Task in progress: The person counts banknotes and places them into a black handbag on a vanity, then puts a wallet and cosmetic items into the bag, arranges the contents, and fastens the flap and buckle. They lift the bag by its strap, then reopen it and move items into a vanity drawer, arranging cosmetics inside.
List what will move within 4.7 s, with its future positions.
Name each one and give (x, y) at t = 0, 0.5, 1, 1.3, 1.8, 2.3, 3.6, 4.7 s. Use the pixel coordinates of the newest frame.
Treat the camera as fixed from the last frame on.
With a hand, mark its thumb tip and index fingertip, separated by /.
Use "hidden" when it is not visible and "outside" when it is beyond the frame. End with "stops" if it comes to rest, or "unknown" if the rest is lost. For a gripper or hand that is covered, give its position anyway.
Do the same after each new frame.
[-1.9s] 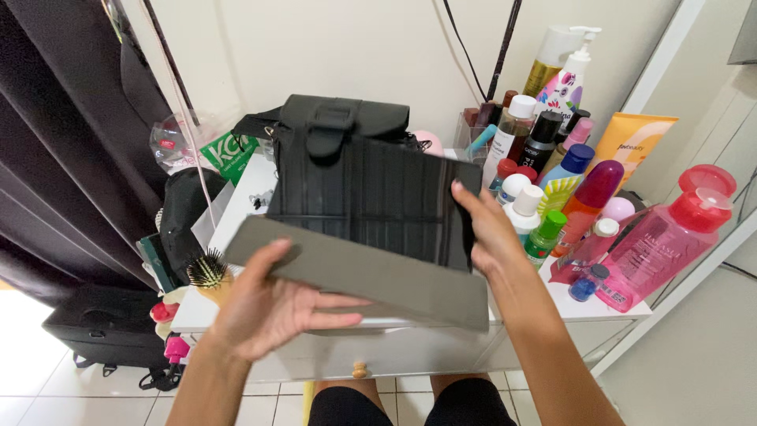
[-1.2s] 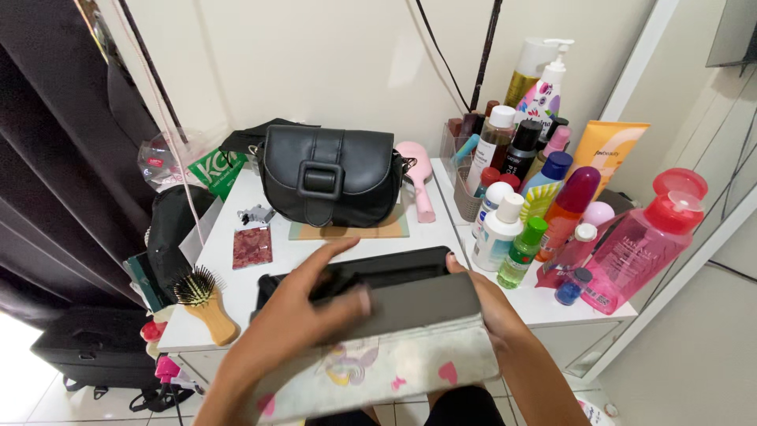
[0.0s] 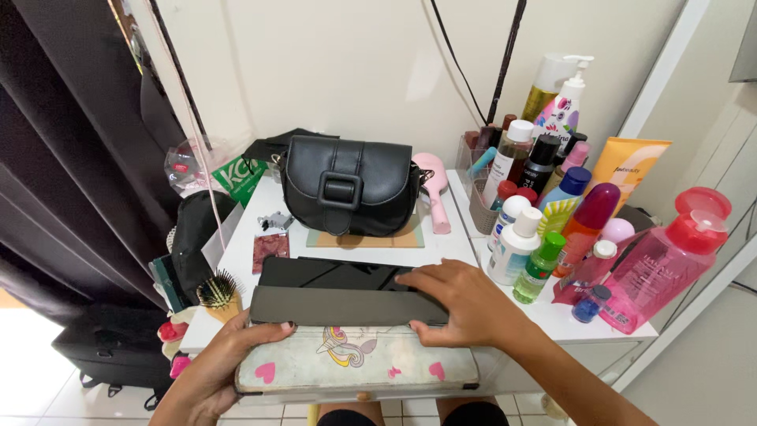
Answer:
tablet in unicorn case: (358, 328) (366, 335) (329, 300) (305, 296) (226, 216) (262, 146) (301, 216) (349, 217)
black buckled handbag: (350, 186) (350, 186) (350, 186) (350, 186) (355, 195) (372, 265) (388, 290) (388, 290)
peach makeup sponge: hidden hidden hidden hidden hidden (369, 188) hidden (402, 205)
small flat mirror: hidden hidden hidden hidden hidden (391, 193) hidden (415, 204)
left hand: (286, 327)/(293, 314) (294, 305)/(303, 313) (269, 302)/(290, 282) (248, 297)/(267, 282) (179, 210)/(203, 193) (213, 137)/(233, 133) (293, 196)/(300, 216) (325, 198)/(339, 211)
right hand: (421, 331)/(405, 283) (386, 267)/(374, 242) (357, 224)/(361, 247) (361, 181)/(413, 114) (376, 202)/(385, 170) (423, 269)/(424, 232) (373, 200)/(409, 188) (400, 200)/(403, 198)

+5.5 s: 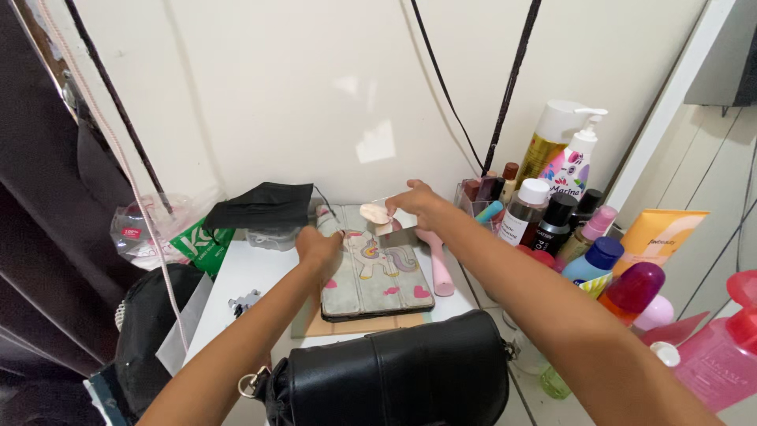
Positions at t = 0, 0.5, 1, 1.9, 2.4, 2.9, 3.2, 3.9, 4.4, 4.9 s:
tablet in unicorn case: (374, 265) (374, 273) (375, 282) stops
black buckled handbag: (390, 374) (390, 374) (390, 374) (390, 374) (390, 374) (390, 374) (390, 374) (390, 374) (390, 374) (394, 348)
pink hairbrush: (438, 258) (438, 258) (432, 244) (351, 235) (353, 245) (350, 255) (358, 261) (353, 229) (355, 248) (355, 248)
wooden hairbrush: outside outside outside outside outside (208, 418) (336, 218) (380, 246) (388, 255) (388, 255)
peach makeup sponge: (374, 213) (364, 227) (365, 230) hidden hidden (388, 232) (388, 232) hidden hidden hidden
small flat mirror: (396, 220) (385, 235) (387, 237) hidden hidden hidden hidden hidden hidden hidden
left hand: (342, 233)/(324, 242) (344, 245)/(327, 228) (370, 253)/(372, 232) (332, 244)/(316, 245) (304, 261)/(293, 247) (215, 358)/(191, 342) (316, 198)/(325, 182) (361, 242)/(365, 216) outside/(321, 319) (314, 357)/(294, 325)
right hand: (395, 211)/(412, 183) (380, 224)/(401, 187) (431, 241)/(438, 225) (342, 238)/(359, 211) (337, 246)/(333, 222) (325, 238)/(325, 230) (332, 206)/(334, 204) (368, 250)/(385, 239) (437, 300)/(418, 229) (482, 322)/(468, 290)

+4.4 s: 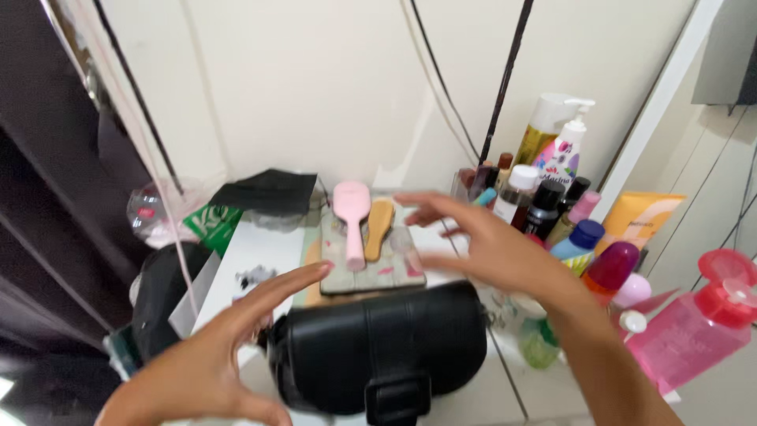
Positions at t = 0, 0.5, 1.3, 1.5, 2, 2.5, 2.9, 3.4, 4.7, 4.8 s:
black buckled handbag: (378, 349) (386, 316) (374, 295) (376, 313) (377, 311) (372, 314) (375, 314) (372, 289) (366, 307) (365, 306)
left hand: (289, 423)/(320, 272) (313, 307)/(297, 280) (307, 283)/(292, 251) (302, 305)/(241, 264) (346, 359)/(283, 287) (369, 365)/(273, 291) (361, 356)/(304, 304) (365, 347)/(308, 300) (466, 272)/(467, 263) (456, 266)/(452, 258)
right hand: (423, 264)/(410, 204) (464, 289)/(455, 263) (440, 266)/(453, 245) (438, 294)/(482, 257) (396, 367)/(353, 374) (376, 366)/(353, 331) (370, 137)/(372, 106) (356, 222)/(360, 190) (458, 296)/(457, 255) (453, 294)/(454, 250)

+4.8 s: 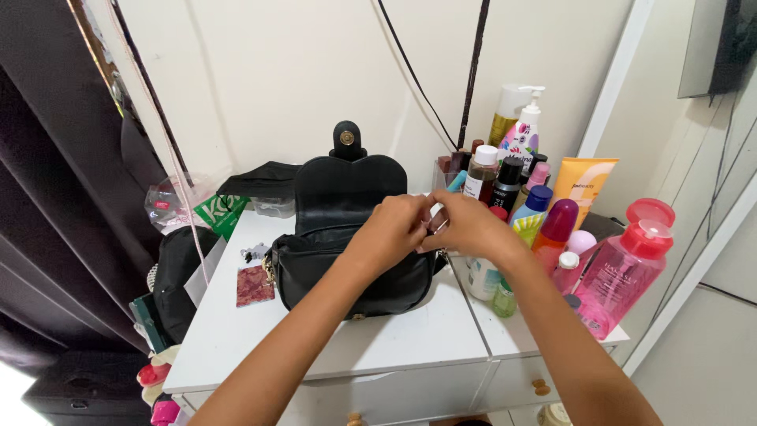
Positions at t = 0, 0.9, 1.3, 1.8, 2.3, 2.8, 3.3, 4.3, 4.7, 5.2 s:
black buckled handbag: (352, 267) (364, 269) (358, 265) (359, 266) (360, 265) (362, 259) (367, 265) (365, 280) (364, 283) (369, 277)
shiny pink compact: hidden hidden hidden hidden hidden hidden hidden (361, 252) (362, 258) (375, 190)
left hand: (424, 226)/(422, 220) (397, 229)/(395, 230) (394, 227)/(400, 224) (390, 231)/(393, 227) (381, 223)/(391, 222) (260, 231)/(265, 234) (297, 251)/(294, 233) (317, 249)/(319, 231) (331, 283)/(330, 255) (340, 284)/(335, 263)
right hand: (423, 249)/(425, 216) (420, 252)/(433, 243) (413, 238)/(417, 230) (420, 246)/(428, 237) (411, 237)/(419, 231) (424, 237)/(436, 228) (390, 197)/(375, 168) (367, 257)/(369, 249) (362, 269)/(361, 251) (386, 196)/(375, 194)

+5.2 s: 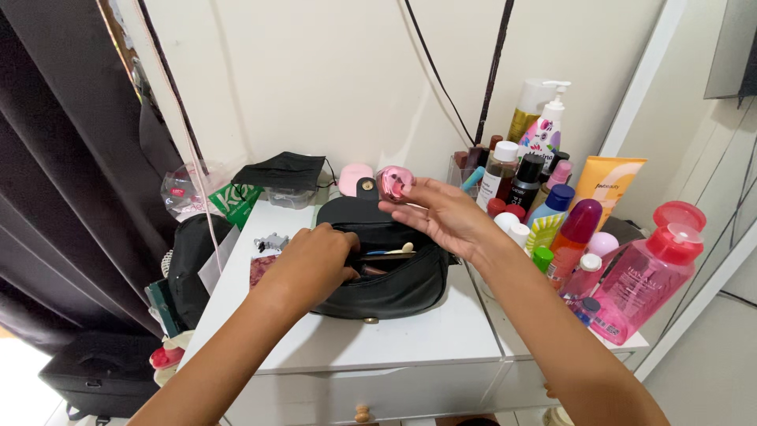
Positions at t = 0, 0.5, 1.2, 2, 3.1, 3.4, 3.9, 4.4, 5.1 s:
black buckled handbag: (378, 270) (378, 267) (323, 246) stops
shiny pink compact: (395, 182) (416, 191) (548, 343) (598, 361) (601, 422) outside hidden hidden hidden
small white vanity drawer: (542, 385) (542, 385) (535, 375) (542, 402) outside outside outside stops
round white cosmetic jar: hidden hidden hidden hidden (553, 349) (553, 349) (552, 354) (544, 351) (553, 365)
left hand: (355, 277)/(350, 255) (360, 252)/(350, 250) (531, 356)/(555, 376) (548, 415)/(554, 419) outside outside (551, 380)/(518, 334) (513, 360)/(506, 331) (513, 359)/(517, 337)
right hand: (407, 188)/(395, 186) (429, 186)/(414, 179) (570, 341)/(545, 325) (616, 362)/(602, 347) outside outside (556, 382)/(562, 352) (546, 374)/(550, 354) (544, 363)/(552, 365)

